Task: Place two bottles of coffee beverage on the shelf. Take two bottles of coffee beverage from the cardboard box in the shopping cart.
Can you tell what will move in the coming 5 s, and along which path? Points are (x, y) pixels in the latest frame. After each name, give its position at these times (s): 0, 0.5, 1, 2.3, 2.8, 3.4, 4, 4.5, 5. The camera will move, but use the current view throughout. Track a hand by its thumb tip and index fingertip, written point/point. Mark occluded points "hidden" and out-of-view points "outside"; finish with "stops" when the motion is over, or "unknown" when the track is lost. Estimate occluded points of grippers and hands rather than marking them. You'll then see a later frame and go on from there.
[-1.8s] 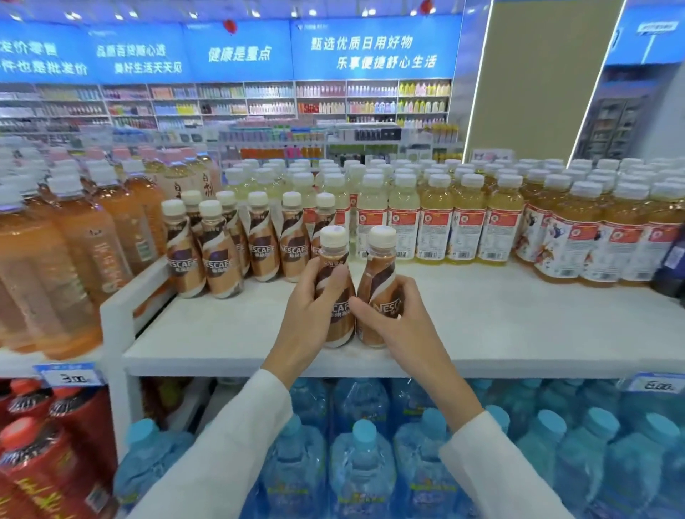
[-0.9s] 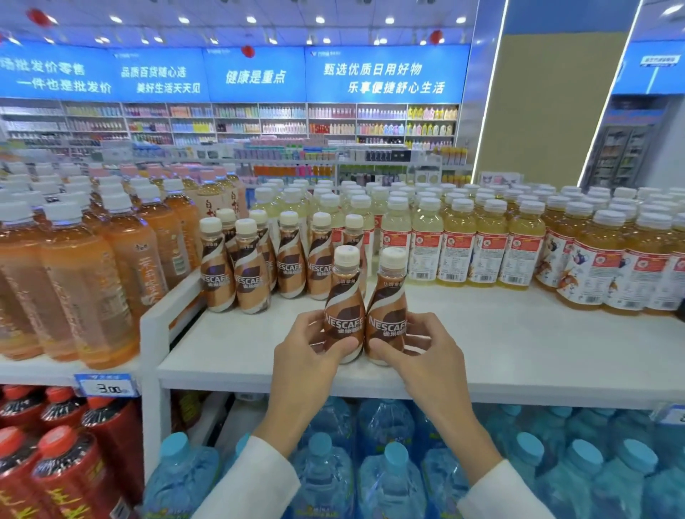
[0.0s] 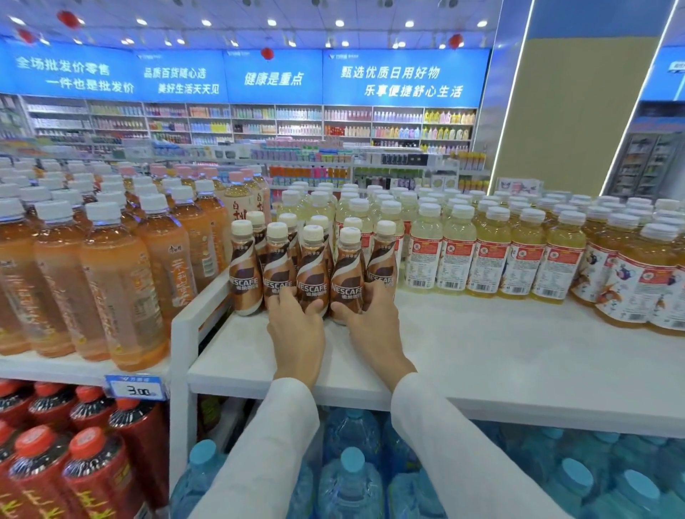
right hand: (335, 304)/(357, 287) (335, 301)/(358, 284) (338, 308)/(367, 284) outside outside outside outside outside outside

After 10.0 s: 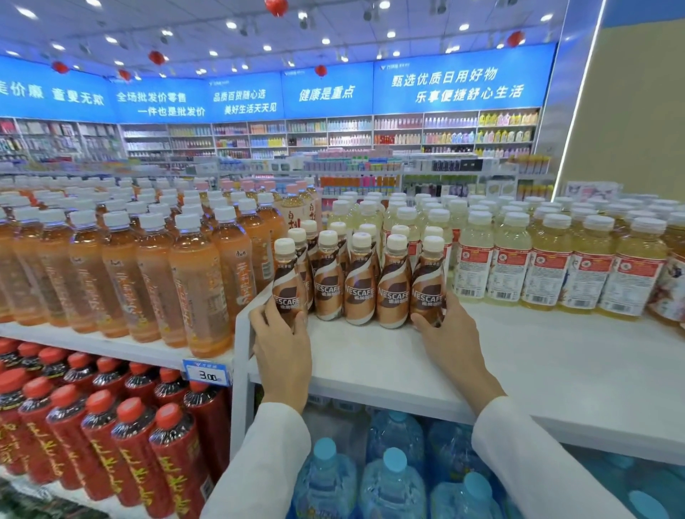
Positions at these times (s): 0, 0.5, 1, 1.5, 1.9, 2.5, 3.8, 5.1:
left hand: (301, 313)/(274, 298) (299, 312)/(270, 298) (298, 376)/(273, 355) outside outside outside outside unknown
right hand: (413, 314)/(435, 286) (412, 315)/(435, 287) (425, 357)/(434, 331) outside unknown

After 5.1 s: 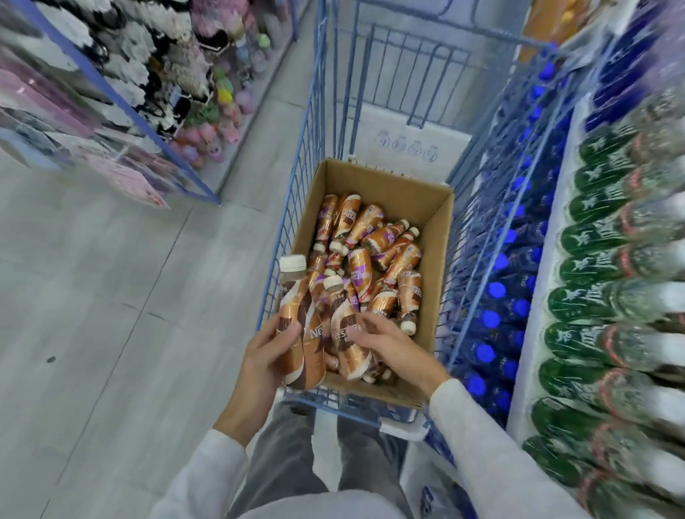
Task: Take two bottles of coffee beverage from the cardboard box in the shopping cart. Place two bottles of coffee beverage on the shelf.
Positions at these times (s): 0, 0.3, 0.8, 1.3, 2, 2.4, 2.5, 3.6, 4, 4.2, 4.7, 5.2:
brown Nescafe coffee bottle: (299, 323) (386, 316) hidden hidden hidden hidden hidden hidden hidden hidden hidden hidden
brown Nescafe coffee bottle: (347, 330) (454, 359) hidden hidden hidden hidden hidden hidden hidden hidden hidden hidden
left hand: (306, 324)/(311, 309) (391, 308)/(390, 281) unknown
right hand: (347, 327)/(350, 309) (441, 363)/(445, 329) unknown

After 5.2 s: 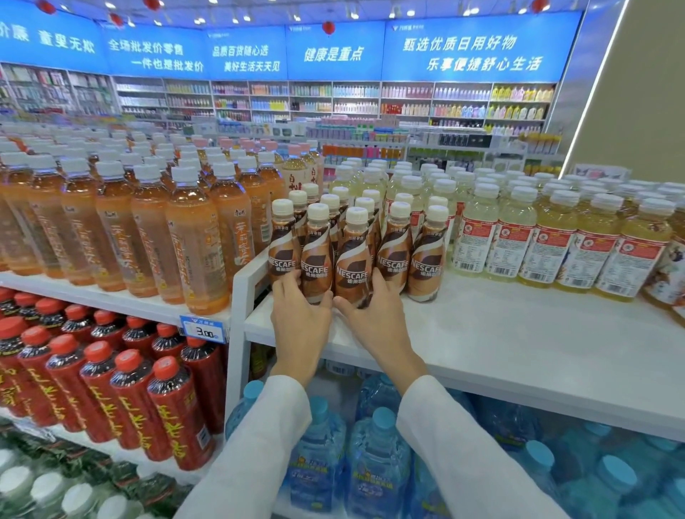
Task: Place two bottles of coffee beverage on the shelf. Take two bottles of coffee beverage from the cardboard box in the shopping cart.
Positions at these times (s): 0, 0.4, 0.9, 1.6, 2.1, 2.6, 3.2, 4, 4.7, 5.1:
left hand: (329, 292)/(301, 270) (282, 395)/(260, 371) outside outside outside outside outside outside outside outside
right hand: (339, 294)/(373, 267) (326, 394)/(329, 361) outside outside outside outside outside outside outside outside

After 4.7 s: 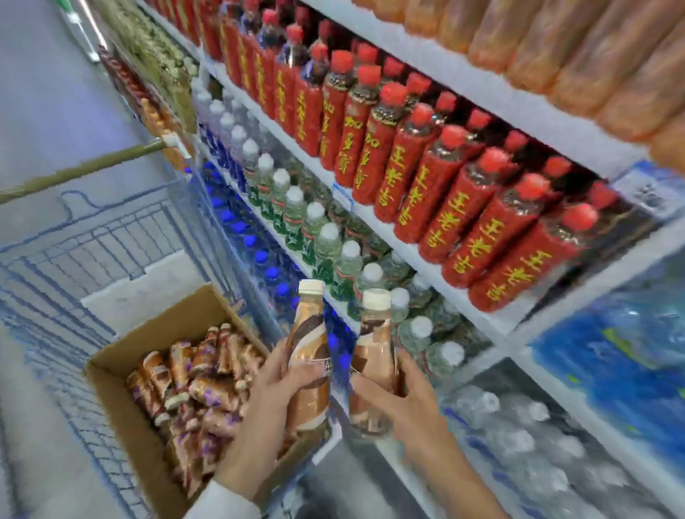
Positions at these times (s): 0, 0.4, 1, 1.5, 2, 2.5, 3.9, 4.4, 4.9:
brown Nescafe coffee bottle: (307, 358) (552, 395) outside outside outside outside outside outside outside
brown Nescafe coffee bottle: (372, 364) outside hidden outside outside outside outside outside outside
left hand: (321, 377)/(316, 343) (641, 461)/(611, 407) unknown
right hand: (349, 386)/(360, 357) outside unknown

